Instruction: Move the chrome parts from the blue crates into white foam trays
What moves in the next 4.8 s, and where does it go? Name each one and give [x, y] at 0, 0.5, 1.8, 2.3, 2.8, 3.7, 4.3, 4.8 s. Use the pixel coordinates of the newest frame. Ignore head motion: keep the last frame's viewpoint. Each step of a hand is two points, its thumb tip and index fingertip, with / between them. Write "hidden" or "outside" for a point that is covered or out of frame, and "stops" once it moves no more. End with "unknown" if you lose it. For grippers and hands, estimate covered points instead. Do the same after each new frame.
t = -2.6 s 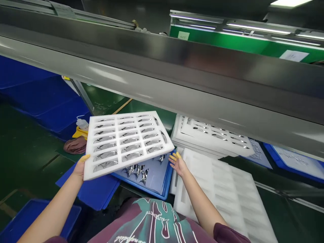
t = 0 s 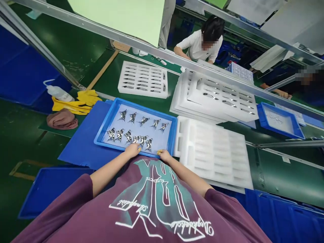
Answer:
chrome part: [149, 144] [149, 144] [167, 147] [198, 163] [197, 167] [203, 169] stops
chrome part: [143, 141] [143, 141] [143, 141] [143, 141] [152, 134] [193, 148] [199, 157] [196, 156]
left hand: [139, 149]/[139, 147] [147, 138]/[148, 137] [156, 141]/[156, 140] [148, 135]/[149, 135] [151, 138]/[151, 140] [190, 156]/[188, 156] [188, 152]/[187, 152] [187, 159]/[187, 152]
right hand: [156, 154]/[157, 154] [160, 155]/[159, 153] [168, 154]/[169, 156] [203, 165]/[201, 167] [199, 168]/[196, 169] [196, 167]/[195, 168] [205, 153]/[206, 159] [201, 159]/[200, 160]

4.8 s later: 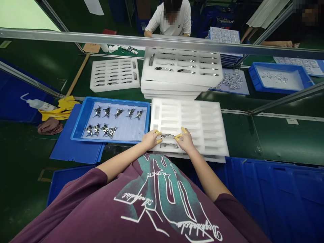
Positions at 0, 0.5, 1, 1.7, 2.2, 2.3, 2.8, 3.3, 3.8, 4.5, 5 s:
chrome part: [169, 136] [170, 138] [174, 140] [168, 138] stops
chrome part: [112, 132] [112, 132] [112, 132] [116, 134] [121, 129] [119, 129] [126, 132] [158, 126] [171, 130] stops
chrome part: [105, 130] [105, 130] [105, 130] [105, 130] [105, 130] [105, 130] [109, 133] [108, 121] [130, 127] [159, 134] [164, 132]
left hand: [161, 140]/[161, 134] [144, 136]/[146, 134] [113, 139]/[113, 137] [120, 128]/[121, 129] [117, 124]/[120, 123] [116, 125]/[119, 124] [109, 128]/[112, 127] [107, 122]/[107, 122] [137, 130]/[135, 130] [152, 131]/[151, 131] [154, 129]/[154, 129]
right hand: [175, 138]/[175, 140] [178, 141]/[177, 142] [181, 142]/[181, 142] [149, 134]/[150, 134] [128, 132]/[132, 133] [125, 133]/[129, 136] [131, 137]/[135, 140] [166, 130]/[166, 131] [178, 132]/[177, 133] [172, 129]/[172, 129] [170, 129]/[169, 133]

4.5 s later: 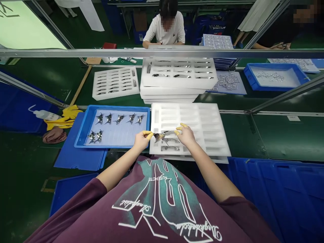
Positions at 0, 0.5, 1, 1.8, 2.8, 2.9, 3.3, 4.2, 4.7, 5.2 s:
chrome part: [160, 137] [165, 135] [166, 125] [169, 126] stops
chrome part: [99, 136] [99, 136] [99, 136] [99, 136] [99, 136] [99, 136] [99, 136] [99, 136] [100, 135] [105, 135]
left hand: [153, 134]/[152, 134] [154, 132]/[155, 133] [159, 133]/[158, 128] [154, 144]/[156, 141] [153, 143]/[156, 140] [153, 143]/[156, 140] [153, 143]/[155, 140] [134, 143]/[135, 140] [105, 136]/[104, 134] [108, 130]/[110, 129]
right hand: [173, 132]/[173, 131] [170, 131]/[170, 135] [173, 127]/[173, 129] [176, 126]/[175, 124] [179, 135]/[178, 136] [179, 135]/[178, 136] [179, 135]/[178, 136] [168, 130]/[173, 123] [164, 130]/[171, 124] [142, 131]/[146, 128]

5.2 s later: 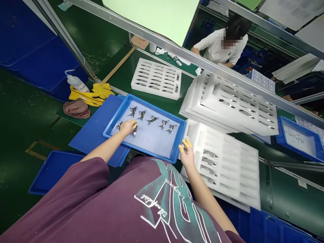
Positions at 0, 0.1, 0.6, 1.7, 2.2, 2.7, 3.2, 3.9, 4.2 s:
chrome part: [134, 130] [140, 130] [154, 145] [167, 145] [210, 142] [205, 143] [210, 145] [213, 146] [213, 146]
chrome part: [119, 126] [119, 126] [119, 126] [124, 128] [150, 136] [186, 147] [202, 155] [214, 135] [209, 137]
left hand: [136, 125]/[136, 124] [140, 126]/[141, 125] [150, 138]/[151, 138] [119, 122]/[120, 123] unknown
right hand: [179, 145]/[180, 141] [172, 143]/[172, 140] [159, 146]/[161, 149] [167, 150]/[167, 152] [213, 147]/[213, 147] [207, 145]/[206, 144] [207, 143]/[206, 143] [210, 135]/[208, 134] [207, 136]/[205, 135]

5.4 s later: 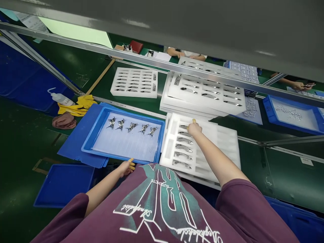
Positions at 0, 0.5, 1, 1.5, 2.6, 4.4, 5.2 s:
chrome part: [152, 132] [152, 132] [153, 129] [156, 131] [179, 133] [189, 122] [189, 122]
chrome part: [144, 129] [144, 129] [144, 129] [144, 129] [145, 127] [156, 136] [157, 139]
right hand: [188, 129]/[187, 128] [192, 132]/[191, 130] [190, 137]/[195, 132] [168, 141]/[168, 138] [181, 143]/[181, 144] [194, 124]/[193, 125] [167, 147]/[167, 147]

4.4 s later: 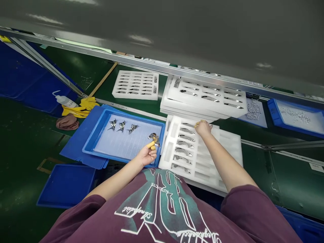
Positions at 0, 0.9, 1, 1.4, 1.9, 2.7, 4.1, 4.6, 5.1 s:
chrome part: [154, 139] [158, 144] [166, 146] [208, 149] [205, 148] hidden [205, 152] stops
chrome part: [133, 128] [134, 128] [136, 128] [139, 128] [156, 136] [160, 137] [146, 136] [149, 139] [169, 139]
left hand: [154, 143]/[151, 147] [132, 135]/[129, 136] unknown
right hand: [194, 127]/[194, 128] [166, 150]/[166, 150] [175, 150]/[175, 150] [214, 152]/[214, 152] [211, 150]/[211, 150] unknown

